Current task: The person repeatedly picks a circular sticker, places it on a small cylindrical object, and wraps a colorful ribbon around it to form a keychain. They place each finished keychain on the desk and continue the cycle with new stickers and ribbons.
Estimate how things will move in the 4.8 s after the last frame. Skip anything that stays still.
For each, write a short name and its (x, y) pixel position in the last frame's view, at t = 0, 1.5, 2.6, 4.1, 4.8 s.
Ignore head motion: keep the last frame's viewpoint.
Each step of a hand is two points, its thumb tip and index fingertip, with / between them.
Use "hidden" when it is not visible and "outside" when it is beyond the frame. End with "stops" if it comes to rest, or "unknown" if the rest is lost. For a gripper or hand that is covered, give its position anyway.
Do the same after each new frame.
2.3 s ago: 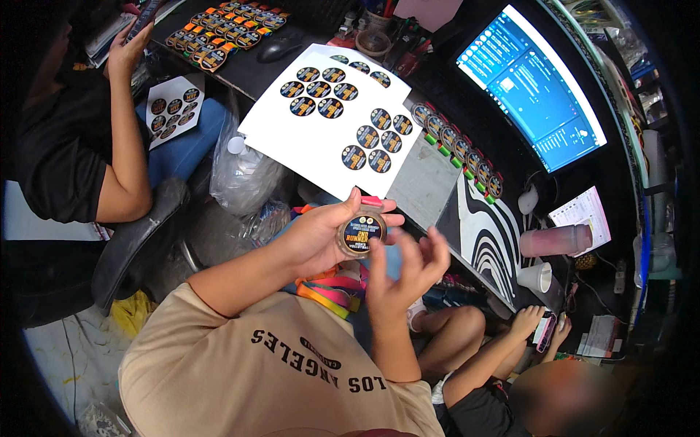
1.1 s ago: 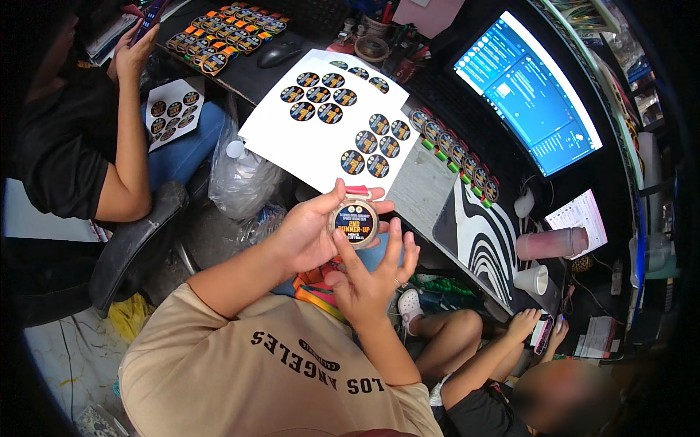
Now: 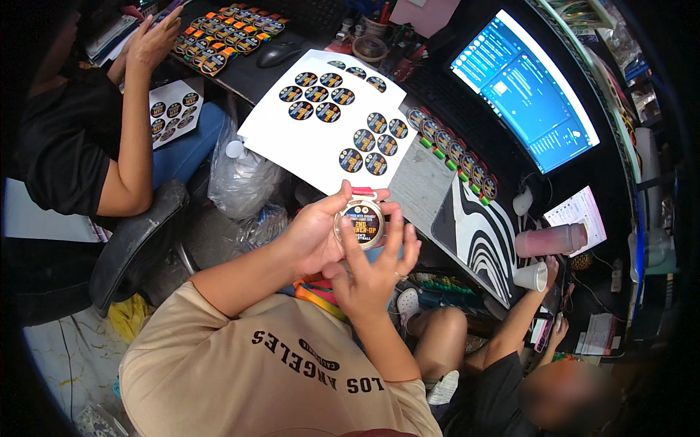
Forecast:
labeled medal with rainbow ribbon: (360, 224) (337, 296) (328, 319) (306, 307) (295, 301)
left hand: (344, 180)/(384, 194) (364, 286)/(364, 305) (395, 323)/(389, 341) (362, 317)/(339, 333) (345, 316)/(364, 309)
right hand: (335, 255)/(349, 224) (417, 255)/(375, 246) (515, 297)/(497, 283) (389, 322)/(385, 311) (406, 337)/(411, 319)

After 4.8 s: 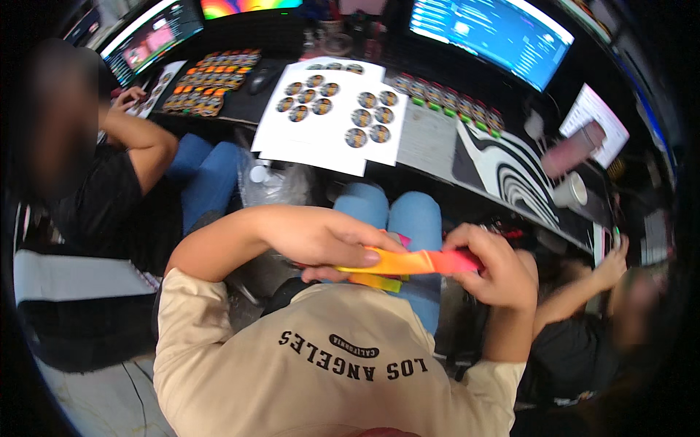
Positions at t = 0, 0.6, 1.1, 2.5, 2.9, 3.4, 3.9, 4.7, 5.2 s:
labeled medal with rainbow ribbon: (334, 262) (327, 253) (314, 266) (297, 273) (297, 270) (296, 271) (299, 259) (330, 243) (388, 228)
left hand: (378, 257)/(401, 254) (364, 252)/(365, 264) (343, 269)/(341, 290) (327, 264)/(318, 290) (326, 259)/(317, 285) (328, 260)/(318, 286) (330, 251)/(323, 277) (380, 257)/(393, 247) (415, 222)/(425, 229)
right hand: (452, 273)/(450, 252) (450, 254)/(445, 245) (446, 263)/(439, 255) (424, 299)/(421, 292) (427, 311)/(424, 309) (432, 289)/(439, 282) (457, 263)/(461, 256) (468, 222)/(471, 224) (413, 246)/(409, 237)

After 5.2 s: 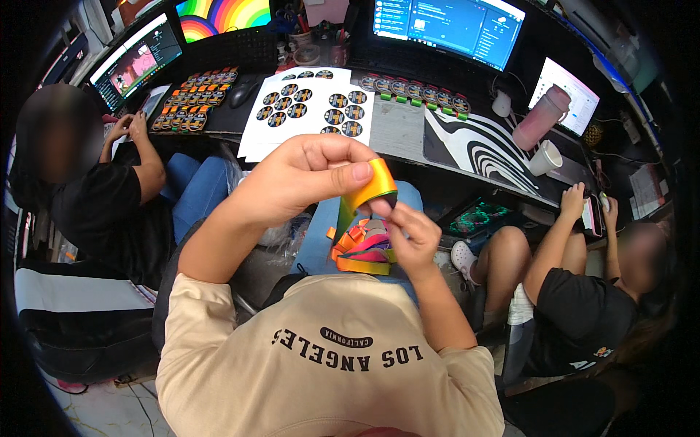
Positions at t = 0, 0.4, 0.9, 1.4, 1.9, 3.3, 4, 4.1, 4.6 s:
labeled medal with rainbow ribbon: (361, 197) (374, 201) (377, 212) (378, 209) (383, 227) (387, 217) (392, 206) (394, 204) (416, 177)
left hand: (370, 165)/(386, 178) (378, 184)/(385, 153) (391, 207)/(400, 167) (366, 151)/(374, 114) (377, 195)/(399, 156) (380, 235)/(395, 188) (385, 223)/(395, 175) (386, 221)/(396, 178) (398, 192)/(416, 194)
right hand: (393, 221)/(387, 212) (362, 236)/(368, 222) (357, 242)/(361, 234) (377, 239)/(385, 236) (386, 245)/(373, 241) (406, 219)/(416, 200) (409, 198)/(426, 179) (411, 201)/(425, 182) (428, 178)/(440, 169)

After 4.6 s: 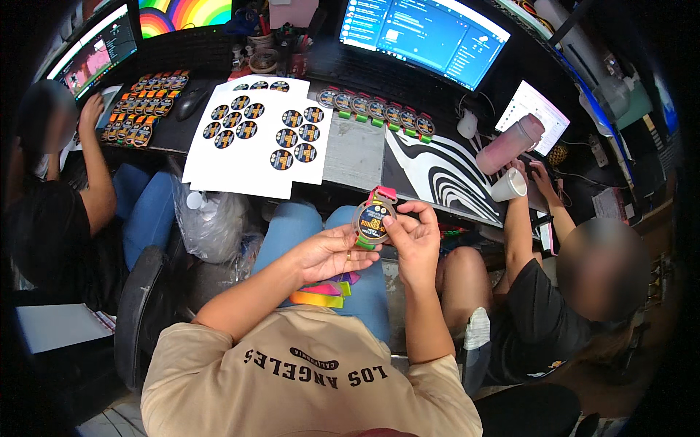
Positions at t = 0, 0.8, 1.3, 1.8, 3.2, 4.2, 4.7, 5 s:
labeled medal with rainbow ribbon: (375, 222) (445, 141) (437, 139) (441, 139) (437, 131) stops
bronze medal with rainbow ribbon: hidden hidden hidden hidden (330, 260) (310, 226) (289, 232) (302, 251)
left hand: (353, 231)/(372, 229) (368, 246)/(377, 243) (356, 249)/(365, 245) (356, 258)/(366, 252) (326, 262)/(330, 256) (297, 219)/(340, 223) (269, 208)/(290, 209) (252, 200)/(271, 199)
right hand: (388, 219)/(401, 208) (451, 137)/(454, 134) (443, 136)/(444, 131) (441, 134)/(443, 133) (354, 225)/(353, 219) (323, 220)/(317, 225) (317, 227)/(309, 232) (312, 240)/(316, 240)

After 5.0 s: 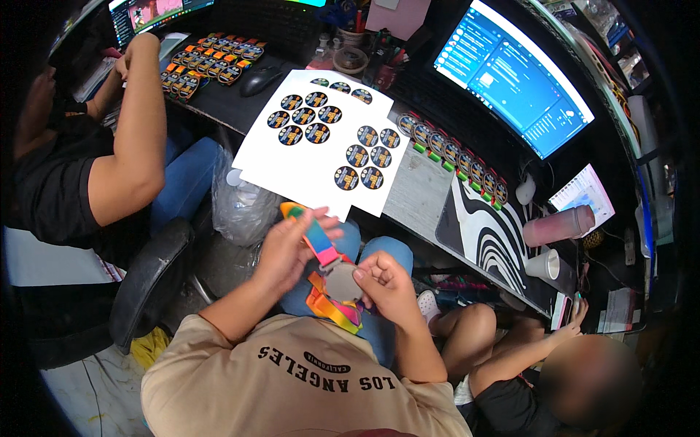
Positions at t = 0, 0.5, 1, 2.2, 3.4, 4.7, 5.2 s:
bronze medal with rainbow ribbon: (342, 281) (451, 333) (333, 270) (251, 181) (247, 219) (248, 228) hidden
white sheet of round stickers: (325, 149) (325, 149) (325, 149) (313, 153) (294, 151) (303, 152) (306, 154)
round black runner-up sticker: (291, 135) (291, 135) (291, 135) (291, 135) (291, 135) (296, 166) (300, 171)
left hand: (307, 214)/(324, 216) (244, 225)/(254, 228) (315, 273)/(343, 258) (281, 164)/(243, 160) (274, 176)/(267, 158) (282, 187)/(284, 160) (280, 191)/(287, 163)
right hand: (357, 273)/(359, 274) (460, 315)/(460, 307) (353, 263)/(355, 260) (324, 157)/(330, 138) (301, 150)/(301, 142) (308, 159)/(310, 149) (312, 158)/(314, 150)

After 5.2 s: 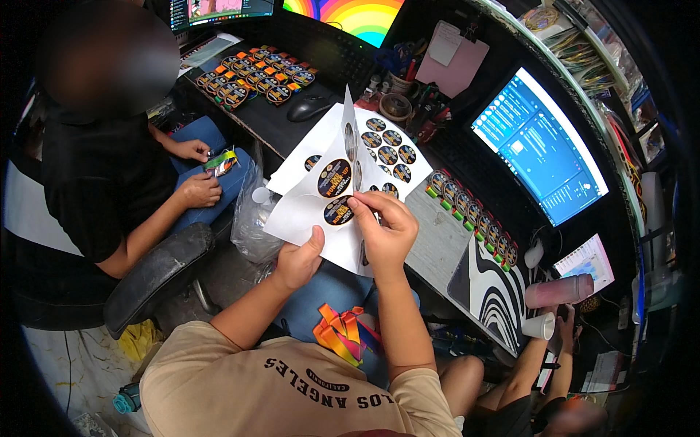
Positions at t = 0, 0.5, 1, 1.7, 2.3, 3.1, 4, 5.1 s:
bronze medal with rainbow ribbon: hidden hidden hidden (255, 220) (360, 288) (366, 292) (365, 296) (366, 297)
round black runner-up sticker: (339, 211) (341, 212) (351, 194) (387, 160) (378, 299) (366, 294) (365, 298) (367, 302)
left hand: (318, 226)/(328, 201) (319, 230)/(328, 203) (296, 198)/(322, 184) (221, 207)/(256, 185) (356, 243)/(393, 269) (361, 247)/(395, 271) (360, 252)/(395, 273) (356, 245)/(397, 276)
right hand: (355, 202)/(358, 195) (354, 205)/(361, 200) (346, 210)/(351, 206) (396, 176)/(398, 168) (398, 302)/(416, 281) (387, 300)/(402, 286) (380, 302)/(397, 291) (394, 316)/(402, 283)

